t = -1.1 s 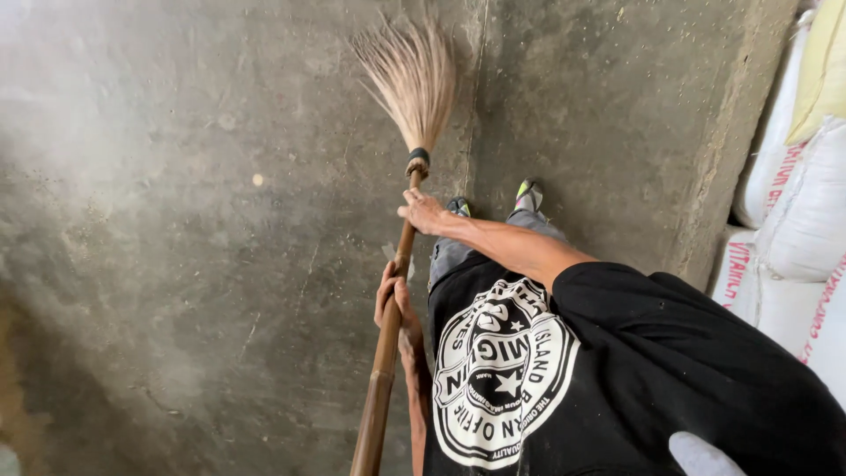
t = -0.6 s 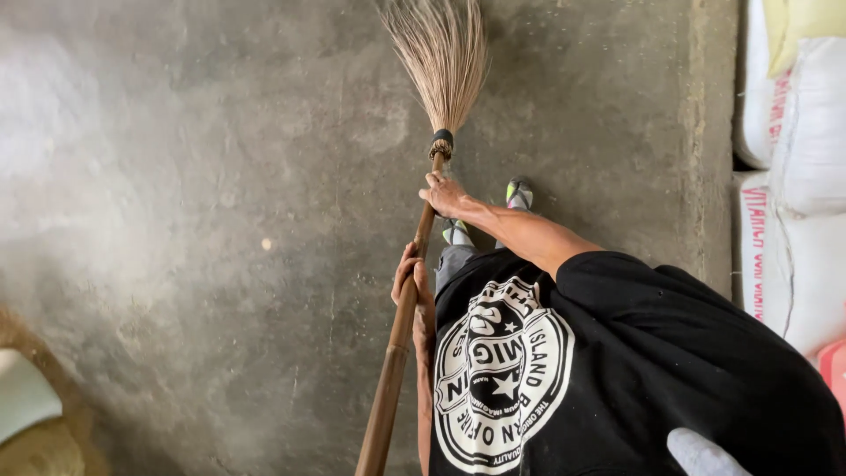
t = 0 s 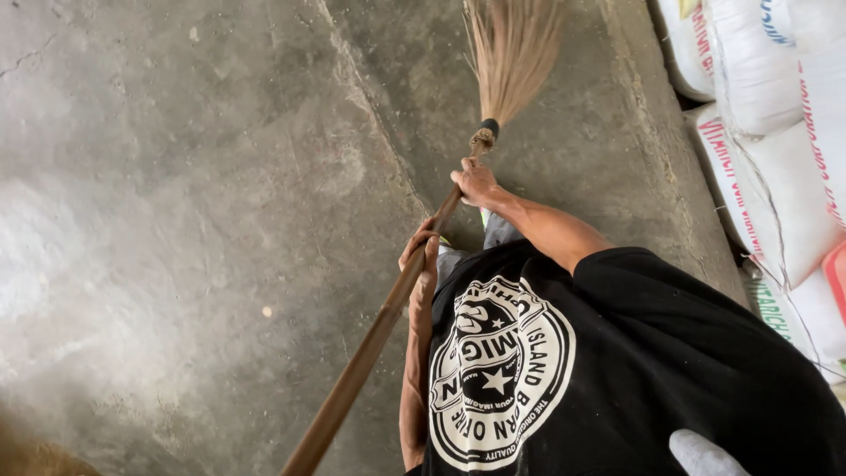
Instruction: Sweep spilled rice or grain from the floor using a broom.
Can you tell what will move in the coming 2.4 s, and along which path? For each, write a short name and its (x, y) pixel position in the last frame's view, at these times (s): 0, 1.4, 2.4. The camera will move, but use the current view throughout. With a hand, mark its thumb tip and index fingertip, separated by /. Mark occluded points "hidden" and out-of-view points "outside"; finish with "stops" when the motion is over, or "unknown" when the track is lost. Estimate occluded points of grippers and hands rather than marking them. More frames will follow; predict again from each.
stick broom with bamboo handle: (443, 214) (456, 193) (268, 264)
left hand: (435, 238)/(436, 234) (411, 199)/(421, 194) (248, 346)/(251, 336)
right hand: (463, 197)/(458, 181) (499, 196)/(505, 184) (284, 231)/(282, 227)

